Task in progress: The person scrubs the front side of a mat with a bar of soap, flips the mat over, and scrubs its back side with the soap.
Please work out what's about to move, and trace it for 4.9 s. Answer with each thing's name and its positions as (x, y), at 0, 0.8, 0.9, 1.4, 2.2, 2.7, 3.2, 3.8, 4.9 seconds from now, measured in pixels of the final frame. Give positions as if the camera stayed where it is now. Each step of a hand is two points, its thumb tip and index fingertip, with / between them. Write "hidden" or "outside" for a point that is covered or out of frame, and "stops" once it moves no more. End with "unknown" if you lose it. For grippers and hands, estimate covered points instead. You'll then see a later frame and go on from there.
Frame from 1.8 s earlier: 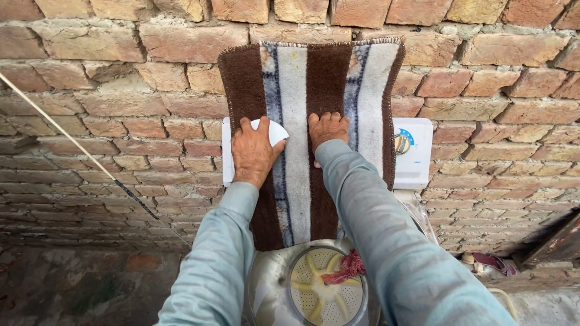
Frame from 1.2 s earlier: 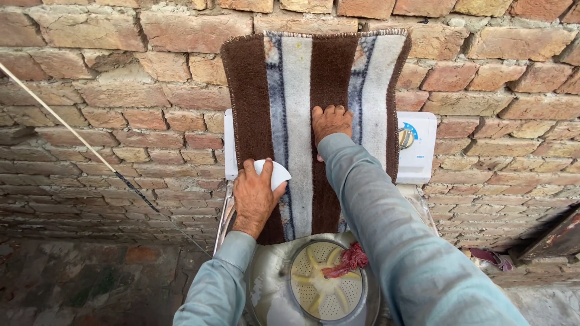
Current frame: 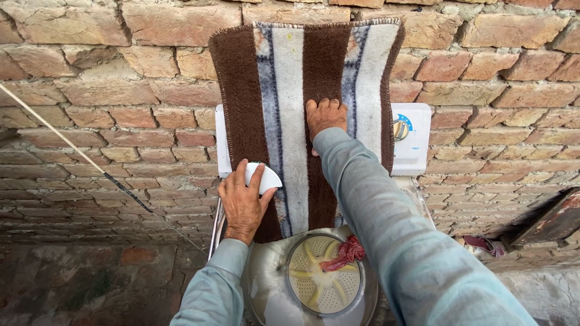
white soap-like scrubbing brush: (262, 177) (267, 187) (273, 193) (268, 168) (268, 200) (273, 238) (267, 178) (308, 226) (323, 223)
left hand: (276, 192)/(264, 166) (280, 197)/(264, 173) (286, 205)/(274, 179) (283, 182)/(266, 156) (284, 202)/(258, 195) (285, 234)/(260, 236) (283, 177)/(251, 169) (320, 210)/(292, 207) (335, 229)/(313, 213)
right hand: (316, 153)/(316, 111) (315, 153)/(317, 112) (314, 154)/(317, 111) (317, 154)/(318, 112) (315, 156)/(317, 113) (317, 156)/(319, 114) (319, 155)/(320, 110) (320, 155)/(321, 112) (325, 141)/(320, 120)

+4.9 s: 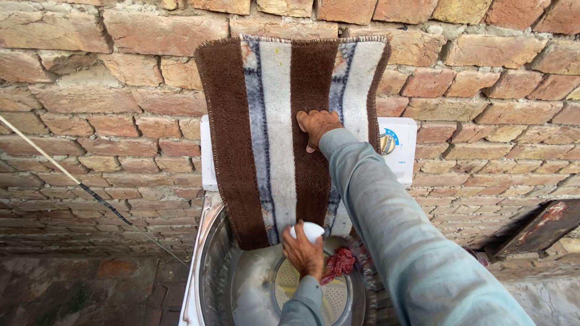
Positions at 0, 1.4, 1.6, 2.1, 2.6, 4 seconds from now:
white soap-like scrubbing brush: (308, 233) (331, 208) (300, 157) (289, 153) (289, 151) (286, 147)
left hand: (321, 240)/(299, 223) (340, 226)/(329, 191) (310, 177)/(298, 143) (288, 146)/(286, 139) (285, 141)/(285, 136) (283, 137)/(282, 133)

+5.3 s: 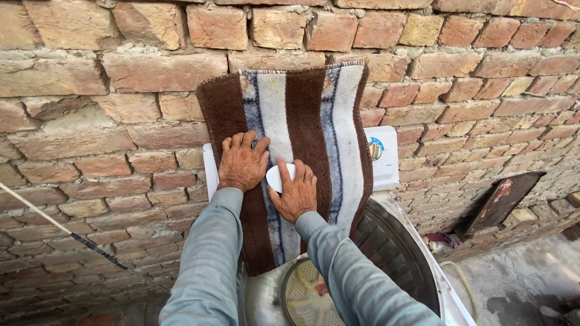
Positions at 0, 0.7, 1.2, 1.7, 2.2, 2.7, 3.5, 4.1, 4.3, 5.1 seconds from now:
white soap-like scrubbing brush: (284, 177) (302, 143) (301, 177) (302, 208) (306, 142) (307, 186) (310, 150) (316, 192) (318, 203) (339, 155)
left hand: (268, 155)/(267, 139) (273, 161)/(280, 144) (272, 153)/(275, 137) (277, 154)/(274, 138) (280, 150)/(273, 137) stops
right hand: (271, 190)/(280, 159) (295, 159)/(296, 129) (297, 193)/(295, 164) (301, 222)/(296, 196) (298, 155)/(303, 127) (304, 202)/(303, 175) (305, 166)/(307, 136) (316, 208)/(309, 183) (319, 218)/(311, 194) (335, 168)/(334, 141)

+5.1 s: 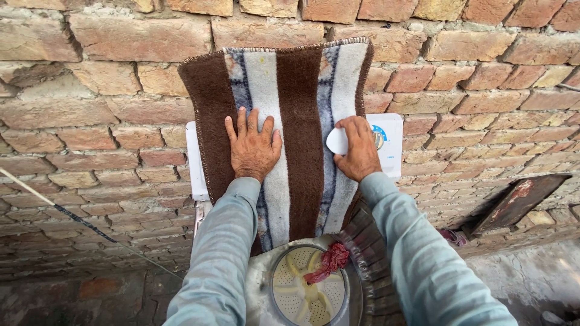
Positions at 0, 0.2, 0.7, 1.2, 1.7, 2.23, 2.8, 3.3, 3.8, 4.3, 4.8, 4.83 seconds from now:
white soap-like scrubbing brush: (343, 141) (340, 160) (337, 195) (309, 133) (304, 158) (305, 198) (295, 133) (297, 176) (301, 206) (297, 131) (299, 179) (300, 184)
right hand: (337, 155)/(338, 126) (339, 172)/(335, 145) (334, 208)/(335, 180) (299, 149)/(308, 117) (295, 171)/(305, 141) (298, 210)/(305, 180) (286, 149)/(293, 114) (295, 193)/(293, 163) (302, 219)/(294, 195) (286, 149)/(294, 114) (295, 196)/(298, 165) (297, 199)/(299, 169)

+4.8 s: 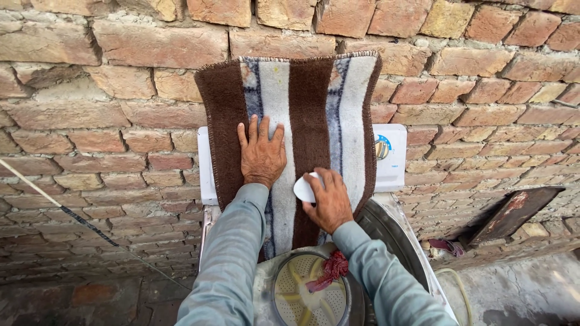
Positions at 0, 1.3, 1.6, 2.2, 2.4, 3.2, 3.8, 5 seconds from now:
white soap-like scrubbing brush: (309, 188) (302, 148) (304, 146) (304, 147) (302, 148) (300, 200) (278, 144) (282, 220)
left hand: (283, 140)/(280, 124) (278, 151)/(286, 128) (279, 150)/(255, 115) (258, 181)/(256, 115) (249, 181)/(257, 116) (250, 174)/(257, 117) (251, 162)/(259, 117) (251, 169)/(257, 117)
right hand: (305, 203)/(309, 174) (299, 166)/(300, 134) (299, 165)/(301, 132) (298, 165)/(301, 134) (298, 166)/(300, 133) (298, 216)/(298, 187) (275, 162)/(273, 128) (285, 229)/(272, 213)

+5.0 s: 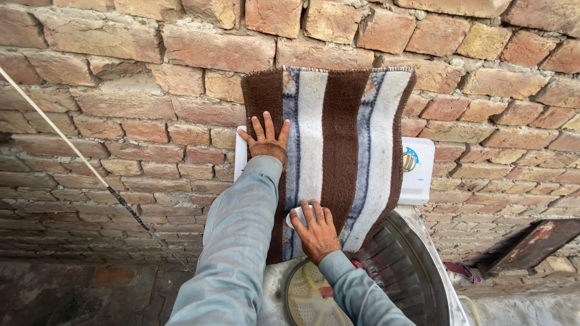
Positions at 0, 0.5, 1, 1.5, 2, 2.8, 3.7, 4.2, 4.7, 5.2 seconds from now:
white soap-like scrubbing brush: (302, 217) (304, 145) (297, 189) (300, 224) (329, 148) (331, 148) (331, 147) (332, 161) (327, 194) (343, 163)
left hand: (277, 167)/(286, 119) (274, 164)/(286, 119) (279, 167)/(287, 118) (274, 164)/(288, 120) (275, 158)/(287, 119) (283, 171)/(282, 118) (288, 170)/(283, 119) stops
right hand: (303, 226)/(293, 209) (303, 163)/(304, 129) (297, 206)/(295, 176) (301, 236)/(294, 213) (324, 167)/(330, 130) (327, 162)/(329, 131) (325, 165)/(329, 132) (327, 168)/(329, 150) (321, 205)/(319, 181) (332, 175)/(348, 144)

